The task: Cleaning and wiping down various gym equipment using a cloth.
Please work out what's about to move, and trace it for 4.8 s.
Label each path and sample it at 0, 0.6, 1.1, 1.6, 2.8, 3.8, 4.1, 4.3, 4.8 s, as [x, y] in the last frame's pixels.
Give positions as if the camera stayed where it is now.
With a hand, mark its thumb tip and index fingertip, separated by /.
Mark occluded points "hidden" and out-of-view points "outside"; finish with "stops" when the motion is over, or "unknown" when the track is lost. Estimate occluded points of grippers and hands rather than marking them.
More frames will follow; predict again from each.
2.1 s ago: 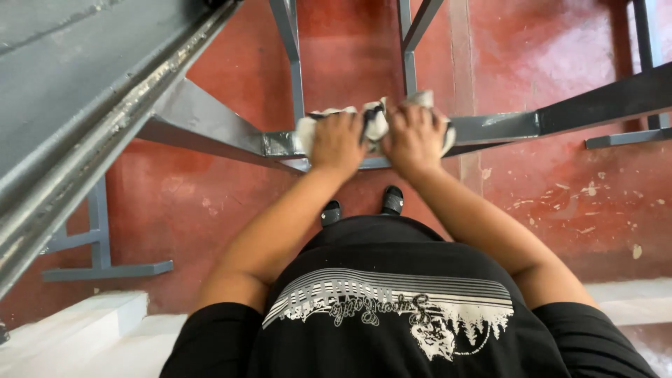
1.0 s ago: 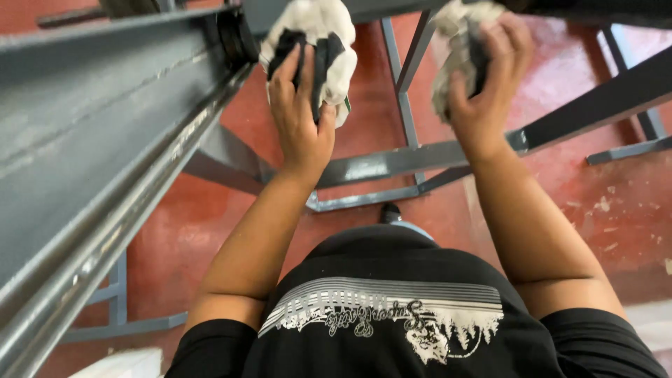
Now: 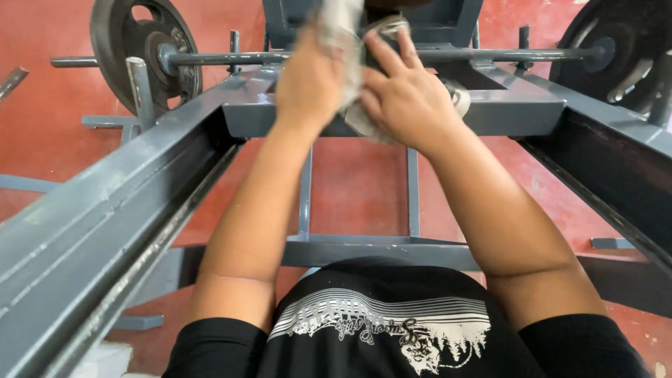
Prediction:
white and black cloth: [340, 44] [363, 47] [366, 48] [365, 54] [363, 58] [301, 47] [330, 82] [337, 79] [360, 95]
beige and black cloth: [404, 79] [384, 85] [404, 64] [419, 64] [403, 62] [490, 76] [449, 82] [448, 86] [465, 100]
left hand: [335, 39]/[318, 17] [378, 24]/[367, 43] [374, 43]/[386, 37] [380, 34]/[366, 55] [376, 33]/[372, 47] [309, 65]/[293, 71] [364, 92]/[353, 79] [367, 81]/[353, 79] [380, 114]/[361, 78]
right hand: [373, 89]/[374, 68] [377, 59]/[398, 37] [380, 52]/[424, 25] [400, 46]/[407, 41] [384, 42]/[397, 23] [491, 82]/[502, 58] [408, 112]/[415, 70] [410, 115]/[425, 68] [429, 114]/[449, 72]

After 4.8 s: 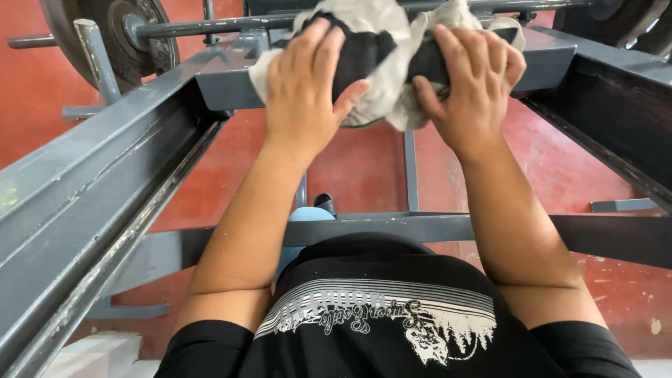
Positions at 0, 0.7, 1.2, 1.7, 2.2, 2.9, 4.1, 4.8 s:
white and black cloth: [341, 61] [331, 60] [321, 63] [320, 71] [284, 58] [295, 66] [345, 119] [247, 122]
beige and black cloth: [457, 58] [481, 48] [466, 50] [438, 59] [449, 45] [507, 55] [405, 113] [603, 65]
left hand: [365, 82]/[340, 41] [360, 81]/[343, 38] [354, 93]/[335, 51] [355, 104]/[343, 67] [331, 81]/[302, 41] [335, 106]/[324, 73] [322, 107]/[320, 103] [248, 153]/[228, 111]
right hand: [419, 78]/[438, 27] [443, 55]/[459, 27] [425, 89]/[438, 55] [398, 104]/[399, 78] [418, 75]/[428, 31] [467, 78]/[480, 59] [410, 101]/[411, 91] [564, 105]/[580, 35]

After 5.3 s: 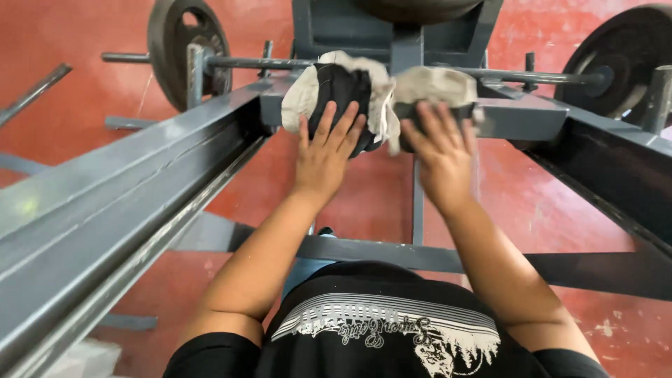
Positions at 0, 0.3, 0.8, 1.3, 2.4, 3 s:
white and black cloth: [336, 101] [321, 166] [285, 282] [188, 210] [166, 194] [194, 176]
beige and black cloth: [435, 103] [468, 118] [385, 226] [209, 235] [203, 266] [59, 296]
left hand: [341, 146]/[364, 111] [316, 182]/[319, 163] [256, 286]/[265, 266] [205, 244]/[200, 223] [166, 219]/[172, 190] [186, 203]/[184, 189]
right hand: [417, 148]/[406, 126] [454, 159]/[455, 123] [391, 254]/[390, 231] [209, 247]/[190, 234] [197, 294]/[208, 263] [102, 281]/[1, 315]

